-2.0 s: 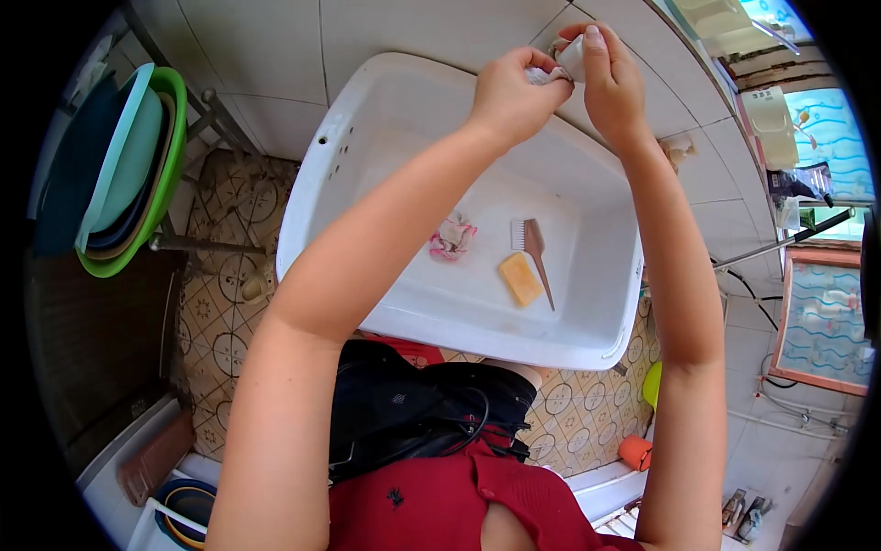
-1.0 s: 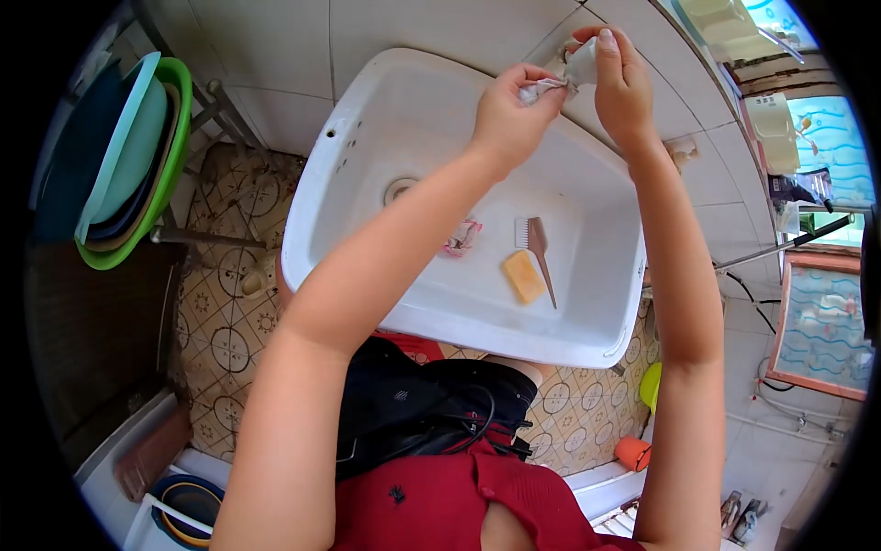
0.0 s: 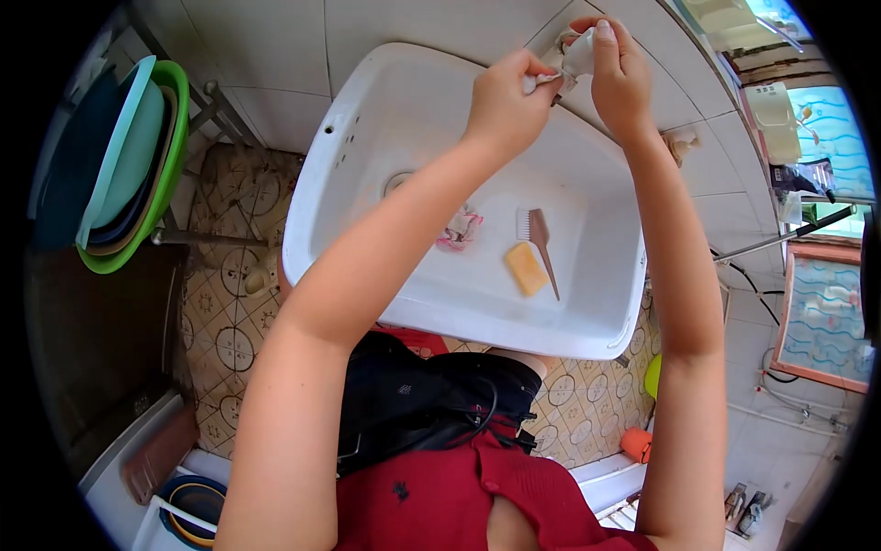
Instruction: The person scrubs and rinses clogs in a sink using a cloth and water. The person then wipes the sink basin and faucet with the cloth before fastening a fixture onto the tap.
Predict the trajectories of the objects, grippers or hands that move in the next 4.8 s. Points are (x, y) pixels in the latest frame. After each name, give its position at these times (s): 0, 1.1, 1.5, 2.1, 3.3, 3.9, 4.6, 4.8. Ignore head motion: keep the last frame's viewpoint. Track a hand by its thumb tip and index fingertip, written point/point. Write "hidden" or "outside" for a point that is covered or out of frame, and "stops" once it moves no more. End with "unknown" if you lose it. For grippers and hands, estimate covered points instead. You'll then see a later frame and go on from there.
grey-white cloth: (542, 80) (551, 74) (551, 69) (535, 79) (476, 142) (528, 144) (547, 91) (523, 78)
left hand: (562, 81)/(547, 80) (568, 75)/(551, 70) (564, 71)/(550, 72) (555, 81)/(545, 77) (480, 124)/(487, 133) (560, 136)/(538, 115) (634, 65)/(594, 40) (633, 64)/(591, 36)
right hand: (603, 25)/(575, 26) (610, 22)/(584, 26) (603, 25)/(576, 26) (602, 25)/(572, 25) (617, 32)/(590, 32) (558, 158)/(553, 141) (598, 109)/(585, 102) (581, 99)/(588, 89)

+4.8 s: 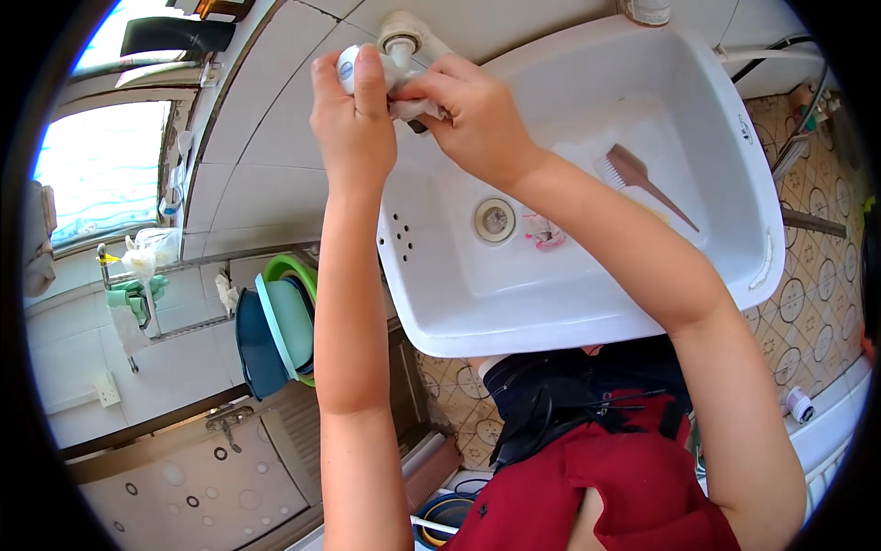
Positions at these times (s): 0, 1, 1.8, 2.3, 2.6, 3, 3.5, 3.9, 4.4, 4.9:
grey-white cloth: (416, 107) (415, 109) (533, 189) (583, 233) (583, 233) (583, 233) (583, 233) (570, 222) (414, 80) (544, 179)
pink and white cloth: (545, 231) (545, 231) (545, 231) (545, 231) (545, 231) (545, 231) (545, 231) (545, 231) (545, 231) (575, 218)
left hand: (367, 48)/(356, 58) (368, 48)/(360, 61) (369, 50)/(353, 63) (368, 51)/(348, 62) (367, 50)/(348, 60) (358, 55)/(351, 65) (353, 64)/(349, 68) (357, 89)/(328, 84) (398, 86)/(353, 70) (415, 122)/(385, 113)
right hand: (412, 110)/(408, 93) (410, 128)/(423, 101) (509, 195)/(495, 190) (627, 268)/(610, 239) (637, 294)/(636, 281) (636, 292)/(645, 292) (620, 265)/(618, 256) (578, 232)/(573, 219) (418, 69)/(419, 55) (560, 167)/(556, 160)

